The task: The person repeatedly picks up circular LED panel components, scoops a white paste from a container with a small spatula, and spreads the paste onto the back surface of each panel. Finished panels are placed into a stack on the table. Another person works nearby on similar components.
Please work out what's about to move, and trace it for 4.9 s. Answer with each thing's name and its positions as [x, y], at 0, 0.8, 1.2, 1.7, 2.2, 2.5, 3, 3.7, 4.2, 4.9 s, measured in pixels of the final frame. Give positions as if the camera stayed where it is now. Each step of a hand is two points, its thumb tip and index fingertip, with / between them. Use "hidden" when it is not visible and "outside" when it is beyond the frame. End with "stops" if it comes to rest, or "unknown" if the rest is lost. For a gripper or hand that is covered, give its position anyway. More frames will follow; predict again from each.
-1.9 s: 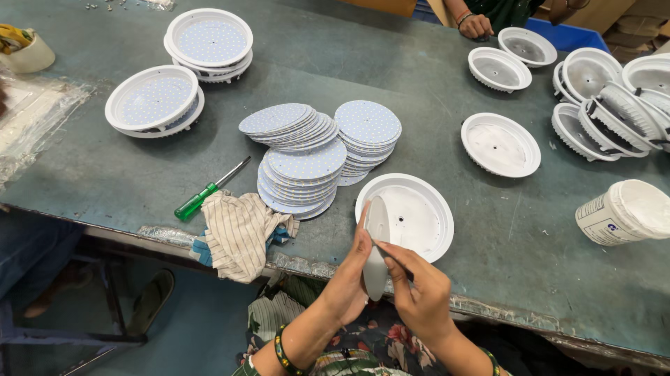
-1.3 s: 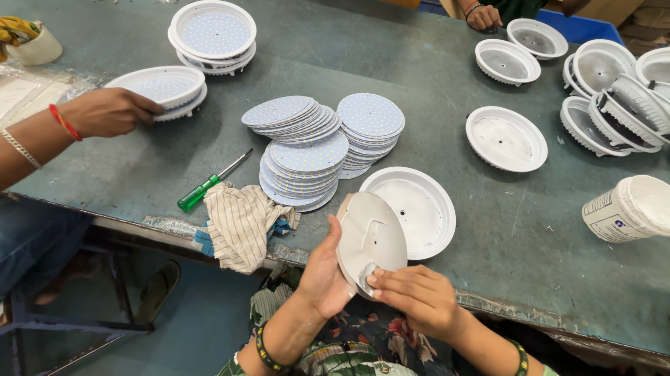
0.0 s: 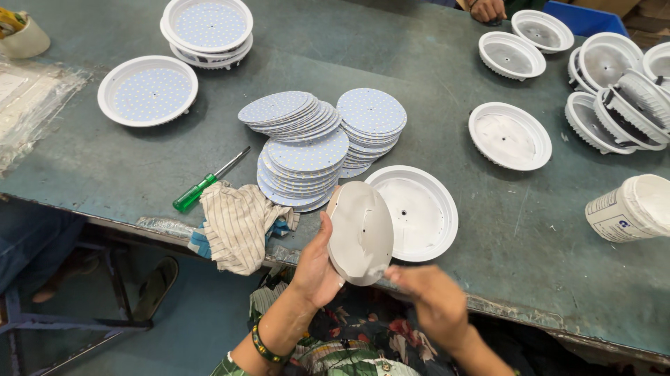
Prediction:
small flat spatula: [383, 274] [470, 236] outside [656, 199] outside [474, 204] [424, 253] [417, 225] [399, 269] [397, 243]
round LED panel disc: [361, 233] [368, 231] [362, 243] [353, 249] [386, 248] [436, 246] [403, 242] [393, 239] [382, 227] [389, 235]
left hand: [322, 214]/[361, 208] [328, 215]/[359, 204] [317, 227]/[350, 226] [309, 225]/[344, 225] [342, 226]/[373, 222] [396, 212]/[430, 215] [358, 214]/[395, 209] [356, 219]/[383, 204] [347, 217]/[364, 194] [352, 219]/[372, 196]
right hand: [407, 282]/[396, 273] [490, 258]/[481, 240] outside [651, 193]/[655, 188] outside [505, 219]/[496, 202] [444, 273]/[429, 260] [441, 239]/[426, 230] [412, 290]/[405, 273] [424, 253]/[410, 241]

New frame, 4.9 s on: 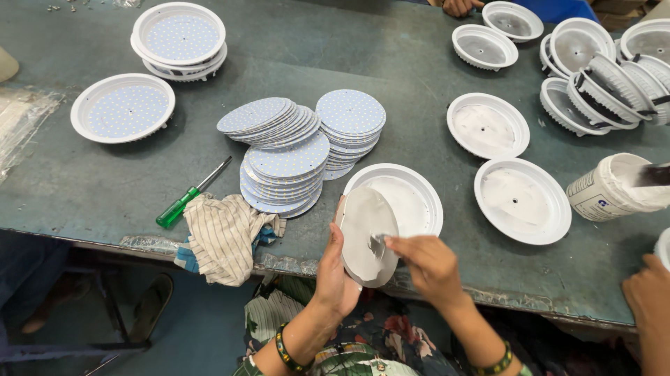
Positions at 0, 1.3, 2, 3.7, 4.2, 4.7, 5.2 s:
small flat spatula: [379, 243] [407, 254] [509, 264] hidden [473, 251] [467, 251] [587, 200]
round LED panel disc: [370, 236] [362, 190] [398, 213] [113, 93] [120, 94] [132, 102] [132, 102]
white round lamp housing: [394, 208] [394, 208] [398, 213] [113, 93] [120, 94] [132, 101] [132, 101]
round LED panel disc: [351, 112] [351, 112] [351, 112] [351, 112] [351, 112] [351, 112] [366, 122]
left hand: [331, 222]/[351, 198] [345, 182]/[350, 156] [402, 273]/[411, 237] [138, 116]/[140, 107] [161, 108]/[154, 97] [411, 180]/[419, 160] [383, 158]/[378, 135]
right hand: [406, 251]/[391, 240] [425, 269]/[419, 256] [522, 270]/[523, 263] unknown

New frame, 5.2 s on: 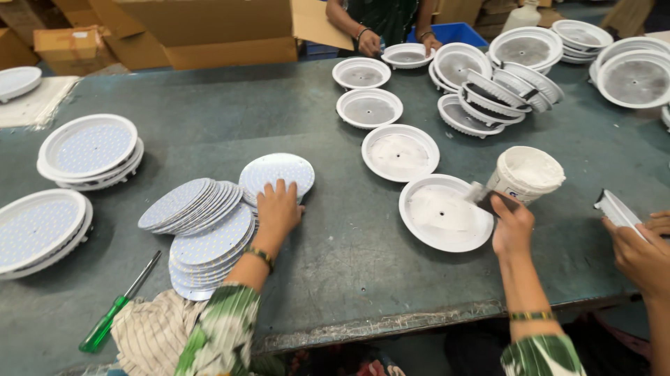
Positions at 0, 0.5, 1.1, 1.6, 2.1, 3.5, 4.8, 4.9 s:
small flat spatula: [490, 197] [446, 190] [304, 229] [401, 241] [378, 253] [255, 262] [304, 295] [303, 304]
white round lamp housing: [446, 213] [417, 226] [353, 255] stops
round LED panel disc: hidden [261, 197] [301, 266] [255, 263] [247, 270] [264, 302] [275, 283] [279, 276]
round LED panel disc: [276, 176] hidden hidden hidden hidden [241, 271] stops
left hand: [301, 207]/[291, 186] [241, 208]/[241, 198] [266, 265]/[279, 249] [226, 264]/[231, 248] [212, 265]/[203, 257] [229, 309]/[248, 277] [245, 296]/[255, 262] [247, 291]/[259, 261]
right hand: [494, 201]/[496, 193] [450, 189]/[447, 185] [321, 241]/[315, 228] [408, 237]/[404, 231] [386, 249]/[381, 243] [274, 277]/[259, 264] [323, 308]/[306, 297] [320, 320]/[303, 308]

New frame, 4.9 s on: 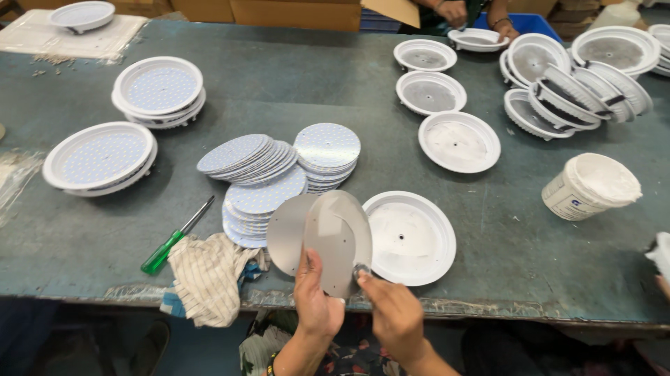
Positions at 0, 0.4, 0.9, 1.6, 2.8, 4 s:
small flat spatula: [361, 273] [571, 174] [590, 175] [588, 153] [353, 255] [346, 239]
round LED panel disc: [338, 243] [330, 243] [321, 258] [389, 263] [354, 258] [356, 267]
left hand: [309, 252]/[319, 226] [298, 241]/[313, 222] [286, 249]/[302, 236] [352, 245]/[374, 239] [324, 245]/[335, 219] [318, 244]/[340, 221]
right hand: [375, 290]/[363, 276] [586, 184]/[583, 175] [590, 174]/[590, 167] [587, 150]/[579, 146] [376, 262]/[365, 248] [373, 251]/[363, 241]

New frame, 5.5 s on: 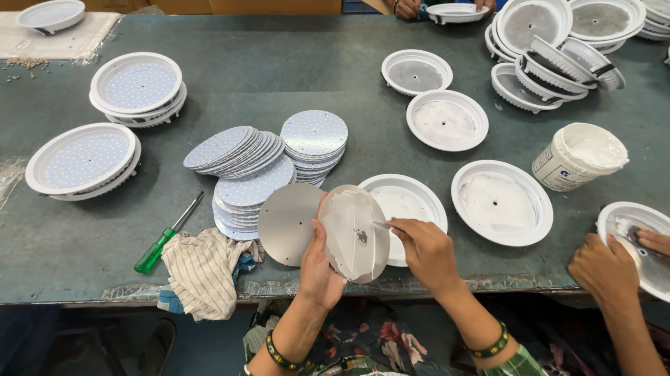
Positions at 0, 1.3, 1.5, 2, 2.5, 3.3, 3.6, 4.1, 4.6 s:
small flat spatula: [383, 225] [514, 259] [509, 262] [503, 218] [487, 235] [551, 189] [538, 179] [432, 184] [327, 233]
white round lamp housing: [400, 218] [400, 218] [400, 218] [351, 234] [69, 141] [82, 151] stops
round LED panel disc: [354, 234] [398, 220] [401, 222] [350, 237] [69, 142] [83, 153] stops
round LED panel disc: [295, 223] [295, 223] [295, 223] [295, 223] [295, 223] [310, 225] [316, 226] [322, 222] [336, 223]
white round lamp housing: [501, 203] [501, 203] [501, 203] [501, 203] [501, 203] [509, 202] [506, 202] [349, 229] [349, 229]
left hand: [311, 219]/[332, 197] [418, 257]/[431, 232] [414, 279]/[422, 245] [321, 283]/[331, 280] [100, 166]/[104, 162] [294, 226]/[291, 222] [288, 229]/[293, 221] [291, 223]/[308, 212] [306, 225]/[322, 206]
right hand: [397, 235]/[390, 226] [515, 259]/[519, 249] [519, 263]/[520, 255] [508, 216]/[502, 201] [502, 228]/[498, 212] [559, 187]/[563, 181] [538, 176]/[541, 171] [434, 183]/[432, 176] [352, 242]/[332, 230]

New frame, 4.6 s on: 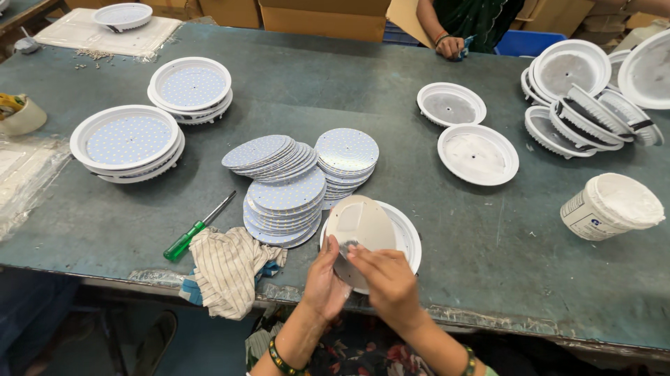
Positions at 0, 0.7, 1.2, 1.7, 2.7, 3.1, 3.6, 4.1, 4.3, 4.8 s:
small flat spatula: [351, 249] [375, 211] [378, 253] [374, 229] [345, 224] [331, 274] [368, 276] [336, 295] [347, 316] [354, 257]
round LED panel disc: [360, 240] [363, 247] [352, 244] [359, 244] [351, 258] [339, 253] [345, 262] [332, 255] [330, 256] [346, 247]
left hand: [329, 237]/[346, 222] [334, 241]/[344, 213] [317, 237]/[327, 211] [325, 238]/[332, 210] [334, 245]/[336, 217] [305, 239]/[321, 213] [307, 246]/[324, 222] [297, 246]/[311, 219] [294, 244]/[307, 218] [308, 244]/[320, 217]
right hand: [374, 261]/[357, 246] [392, 232]/[382, 219] [394, 263]/[384, 253] [392, 246]/[381, 235] [365, 233]/[360, 222] [357, 282]/[342, 272] [388, 281]/[379, 272] [358, 306]/[346, 296] [371, 316]/[360, 307] [375, 275]/[361, 261]

